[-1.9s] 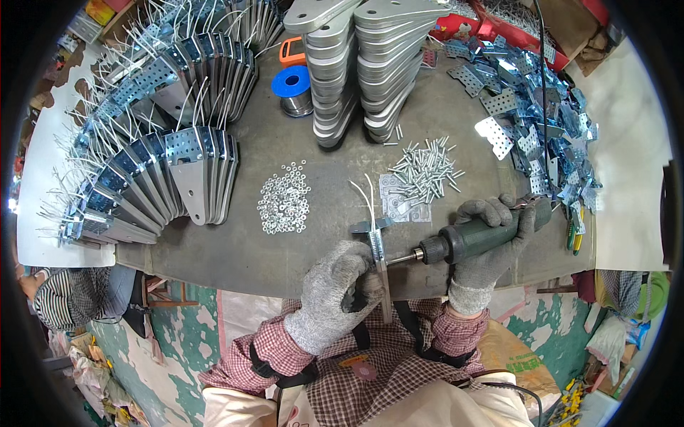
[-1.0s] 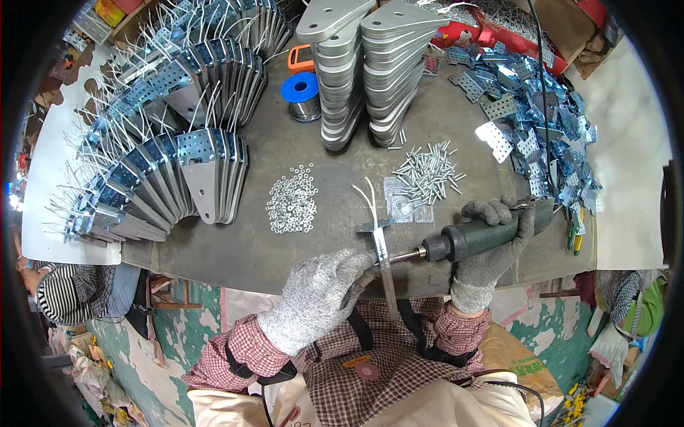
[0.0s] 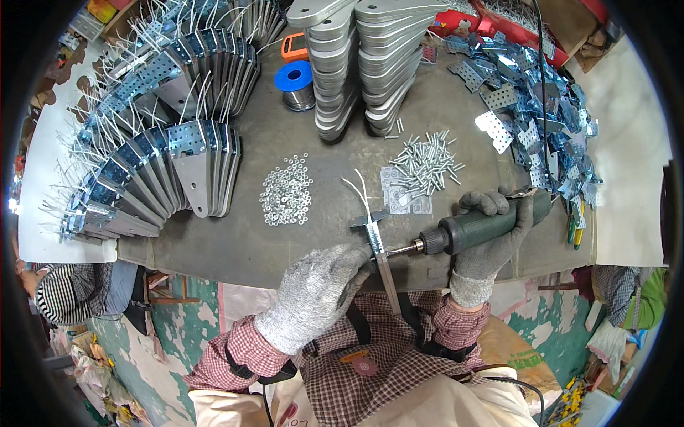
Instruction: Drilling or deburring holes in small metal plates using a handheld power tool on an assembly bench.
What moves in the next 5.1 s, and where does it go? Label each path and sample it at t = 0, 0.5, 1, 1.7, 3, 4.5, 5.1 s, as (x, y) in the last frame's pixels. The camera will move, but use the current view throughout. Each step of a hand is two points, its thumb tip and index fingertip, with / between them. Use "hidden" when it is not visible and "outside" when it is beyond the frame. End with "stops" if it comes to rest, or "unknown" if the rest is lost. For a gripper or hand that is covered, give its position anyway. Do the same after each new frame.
dark green electric screwdriver: (479, 226) (479, 227) (477, 227) (477, 227) (479, 223) (472, 213) (472, 213)
wired grey plate with blue brackets attached: (381, 254) (380, 256) (378, 256) (377, 255) (367, 264) (371, 237) (371, 235)
left hand: (363, 272)/(362, 256) (366, 273)/(362, 255) (361, 274)/(363, 256) (359, 275)/(359, 251) (358, 285)/(346, 259) (357, 247)/(349, 237) (365, 250)/(351, 239)
right hand: (529, 199)/(513, 194) (529, 200)/(511, 189) (528, 199)/(509, 190) (530, 198)/(510, 192) (523, 199)/(498, 189) (519, 189)/(499, 179) (518, 189)/(499, 181)

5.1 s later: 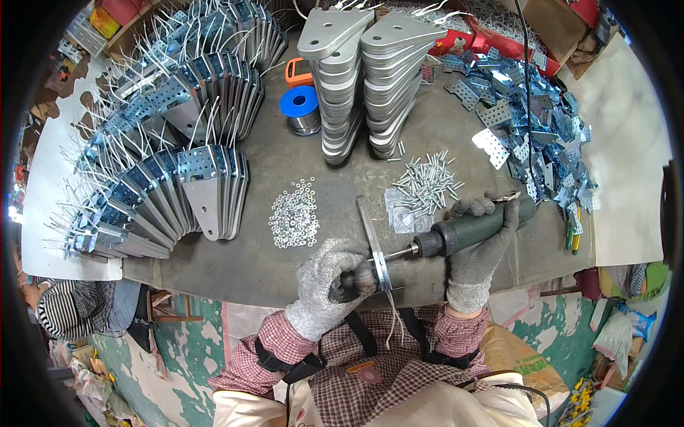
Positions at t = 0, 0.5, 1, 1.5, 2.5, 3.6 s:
left hand: (372, 269)/(359, 259) (366, 275)/(362, 257) (355, 282)/(366, 258) (370, 282)/(360, 262) (387, 301)/(381, 249) (369, 269)/(375, 266)
right hand: (515, 202)/(497, 197) (517, 202)/(495, 193) (516, 200)/(494, 190) (516, 203)/(494, 195) (518, 206)/(497, 195) (513, 219)/(491, 212)

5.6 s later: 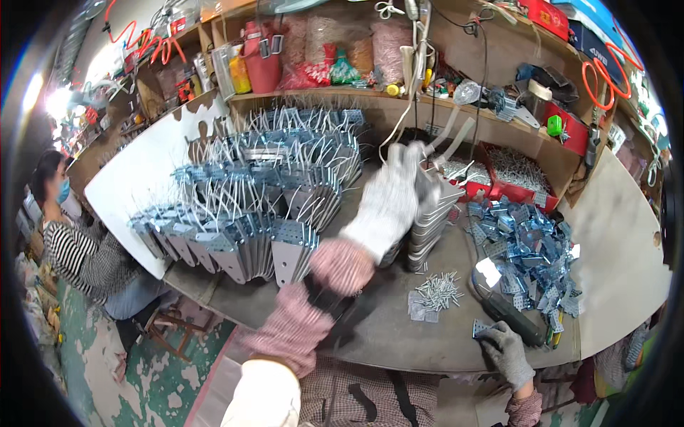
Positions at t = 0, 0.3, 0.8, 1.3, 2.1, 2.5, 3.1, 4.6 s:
grey triangular plate with white wires: (425, 187) (397, 339) (406, 335) (406, 336) (415, 339) (408, 336) (411, 334) (408, 330)
blue perforated bracket: (481, 330) (474, 296) (423, 337) (425, 335) (432, 336) (420, 338) (429, 332) (427, 322)
left hand: (429, 198)/(415, 156) (406, 363)/(422, 315) (409, 362)/(418, 313) (412, 358)/(414, 312) (418, 360)/(428, 313) (415, 357)/(413, 310) (417, 356)/(415, 310) (414, 348)/(424, 303)
right hand: (484, 344)/(482, 336) (483, 318)/(481, 304) (452, 308)/(452, 297) (437, 317)/(437, 306) (447, 318)/(447, 311) (423, 322)/(424, 315) (446, 309)/(445, 295) (418, 352)/(413, 339)

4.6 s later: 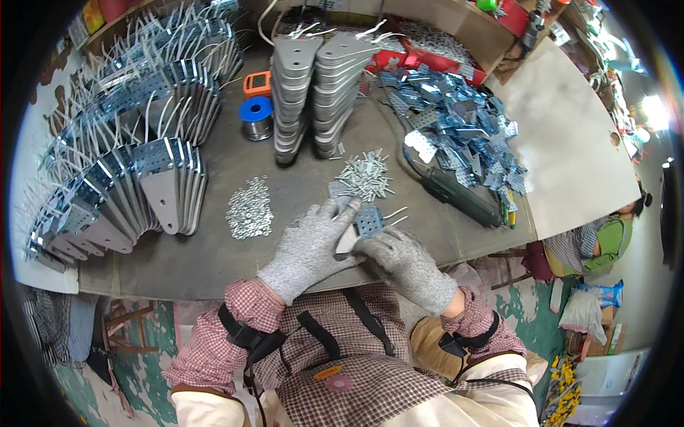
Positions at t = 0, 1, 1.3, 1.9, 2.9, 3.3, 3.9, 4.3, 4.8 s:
grey triangular plate with white wires: (348, 237) (440, 237) (435, 236) (434, 230) (380, 266) (355, 263) (350, 262) (354, 253) (338, 245)
blue perforated bracket: (369, 223) (449, 222) (443, 220) (442, 213) (364, 217) hidden hidden hidden (340, 221)
blue perforated bracket: (420, 146) (365, 219) (346, 243) (350, 246) (366, 252) (340, 230) (333, 229) (340, 220) (331, 220)
left hand: (362, 258)/(358, 200) (426, 142)/(436, 128) (326, 268)/(331, 234) (334, 238)/(328, 230) (339, 255)/(332, 235) (321, 242)/(311, 223) (320, 240)/(318, 216) (320, 234)/(317, 204) (344, 276)/(325, 232)
right hand: (369, 263)/(358, 248) (427, 254)/(449, 231) (425, 252)/(447, 229) (426, 245)/(446, 222) (383, 270)/(375, 221) (370, 276)/(343, 229) (358, 278)/(346, 227) (367, 268)/(348, 221) (394, 240)/(397, 204)

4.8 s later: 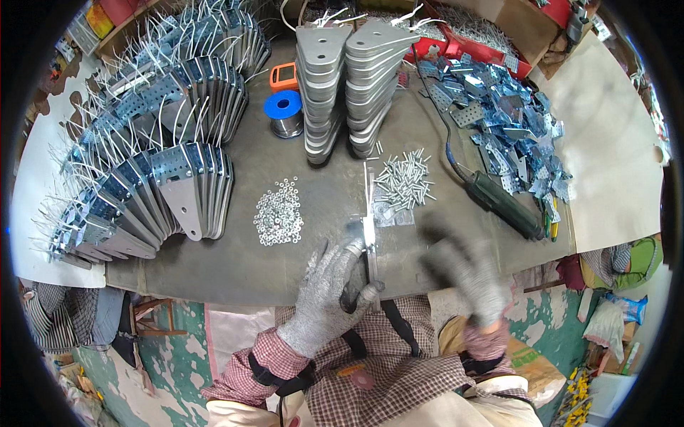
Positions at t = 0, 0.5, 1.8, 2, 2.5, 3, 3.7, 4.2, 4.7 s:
dark green electric screwdriver: (504, 206) (556, 196) (466, 223) (464, 222) (464, 222) (462, 220) (464, 226) stops
left hand: (375, 288)/(358, 242) (382, 293)/(358, 242) (384, 304)/(360, 244) (374, 291)/(349, 240) (292, 182)/(291, 172) (325, 232)/(313, 224) (379, 272)/(366, 264) (361, 273)/(360, 255) (372, 271)/(370, 256)
right hand: (432, 253)/(438, 213) (565, 206)/(550, 184) (503, 206)/(485, 185) (500, 204)/(482, 183) (500, 204)/(482, 183) (497, 202)/(477, 184) (499, 203)/(484, 200) (504, 202)/(487, 193) (503, 207)/(489, 200)

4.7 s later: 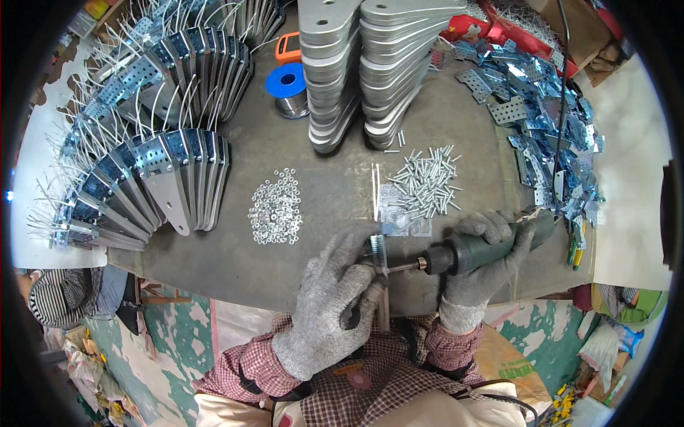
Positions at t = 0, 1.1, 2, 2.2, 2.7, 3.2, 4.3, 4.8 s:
dark green electric screwdriver: (486, 247) (490, 236) (476, 226) (472, 230) (475, 230) (476, 230) (475, 231) (477, 239)
grey triangular plate with white wires: (382, 278) (377, 273) (368, 240) stops
blue perforated bracket: (384, 252) (380, 249) (379, 277) (377, 283) (383, 281) (385, 281) (382, 281) (380, 290)
blue perforated bracket: (374, 250) (369, 247) (370, 277) (368, 283) (374, 282) (376, 282) (372, 281) (370, 289)
left hand: (374, 287)/(373, 271) (371, 298)/(361, 259) (301, 178)/(296, 165) (346, 264)/(339, 252) (363, 288)/(358, 267) (357, 280)/(356, 267) (358, 280)/(361, 262) (359, 286)/(370, 266)
right hand: (533, 230)/(519, 221) (528, 224)/(510, 202) (515, 209)/(494, 187) (516, 209)/(494, 187) (519, 211)/(498, 196) (519, 211)/(497, 193) (520, 213)/(500, 192) (523, 224)/(499, 215)

